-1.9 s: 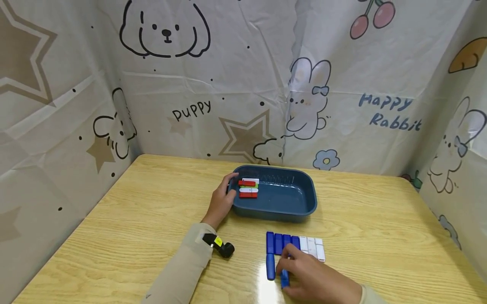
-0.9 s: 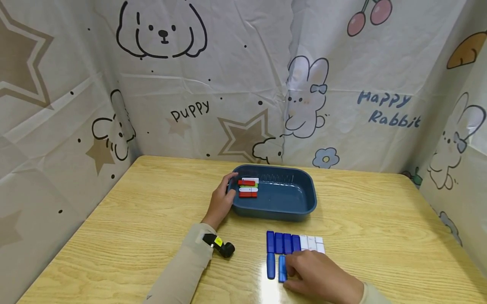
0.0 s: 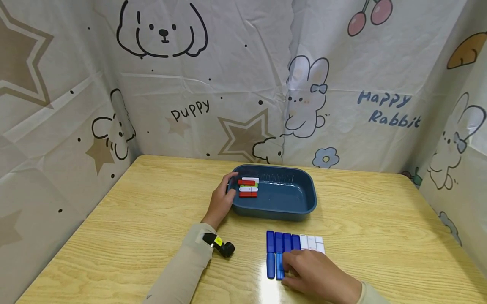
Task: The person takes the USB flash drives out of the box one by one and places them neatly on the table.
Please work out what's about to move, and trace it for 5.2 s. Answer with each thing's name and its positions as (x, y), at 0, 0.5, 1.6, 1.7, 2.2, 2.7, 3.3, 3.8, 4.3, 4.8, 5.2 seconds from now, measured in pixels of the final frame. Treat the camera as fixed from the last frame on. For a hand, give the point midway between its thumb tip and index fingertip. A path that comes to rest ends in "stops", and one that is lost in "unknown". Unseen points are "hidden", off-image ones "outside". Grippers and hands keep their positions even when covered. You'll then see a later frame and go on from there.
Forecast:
right hand: (279, 273) (279, 273) (276, 226) (272, 219) (256, 196) (243, 190) (240, 193) (241, 196) (240, 194) (242, 197) (248, 201)

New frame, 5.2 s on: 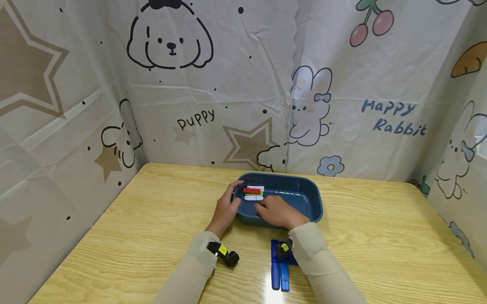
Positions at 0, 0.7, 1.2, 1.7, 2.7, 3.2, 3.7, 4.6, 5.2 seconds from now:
red USB flash drive: hidden (265, 213) (272, 209) (279, 207) (284, 199) (286, 206) (295, 222) (299, 268) (298, 288)
right hand: (252, 209) (258, 209) (263, 208) (268, 209) (273, 195) (275, 207) (283, 226) (289, 266) (287, 286)

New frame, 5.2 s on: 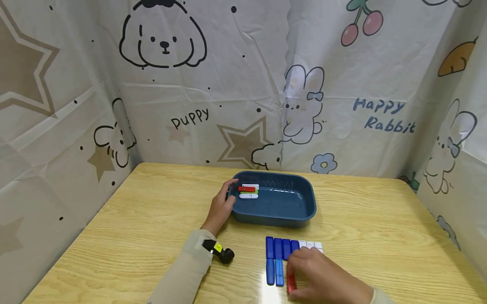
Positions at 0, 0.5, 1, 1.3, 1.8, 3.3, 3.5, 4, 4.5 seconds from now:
red USB flash drive: (291, 283) (291, 283) (290, 280) (289, 277) (289, 274) stops
right hand: (281, 281) (279, 280) (279, 281) (281, 279) (284, 276) (280, 276) (281, 275) (275, 239) (257, 206)

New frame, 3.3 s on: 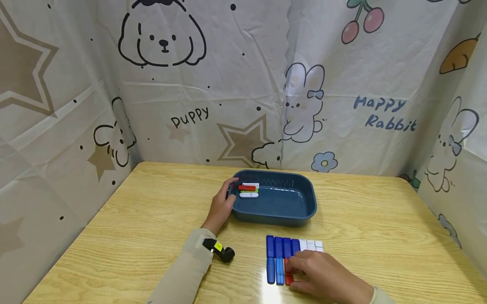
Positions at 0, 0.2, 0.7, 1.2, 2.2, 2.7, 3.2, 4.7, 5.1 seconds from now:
red USB flash drive: (247, 187) (247, 187) (247, 187) (247, 187) (247, 187) (246, 187) (249, 195) (254, 194) (256, 191)
right hand: (280, 275) (282, 274) (276, 238) (257, 205) (242, 187) (239, 192) (243, 194) (246, 193) (246, 190)

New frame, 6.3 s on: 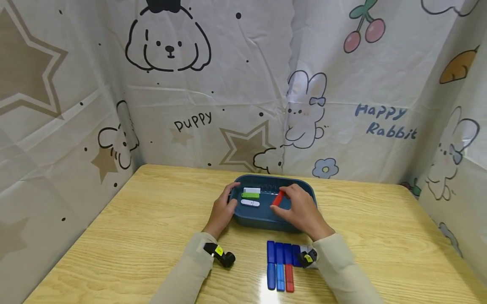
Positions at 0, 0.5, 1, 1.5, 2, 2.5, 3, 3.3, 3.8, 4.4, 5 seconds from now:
red USB flash drive: (278, 198) (289, 220) (301, 240) (305, 258) (303, 275) (303, 288) (302, 289) (302, 289) (300, 284) (299, 280) (299, 278)
right hand: (269, 197) (279, 218) (290, 237) (293, 255) (292, 273) (290, 284) (289, 285) (296, 291) (295, 289) (295, 285) (296, 284)

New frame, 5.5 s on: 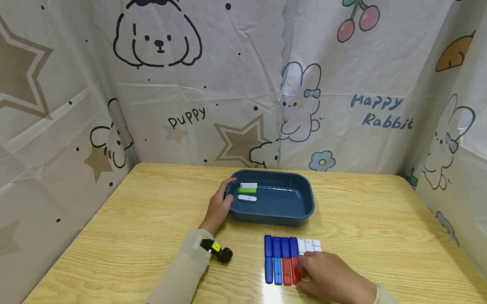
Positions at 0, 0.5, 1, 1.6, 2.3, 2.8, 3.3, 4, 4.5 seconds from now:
white rounded USB flash drive: (247, 198) (247, 198) (247, 198) (247, 198) (246, 197) (247, 199) (246, 201) (245, 209) hidden
right hand: (293, 277) (287, 252) (271, 210) (249, 193) (243, 199) (244, 201) (240, 200) (243, 206) (245, 207)

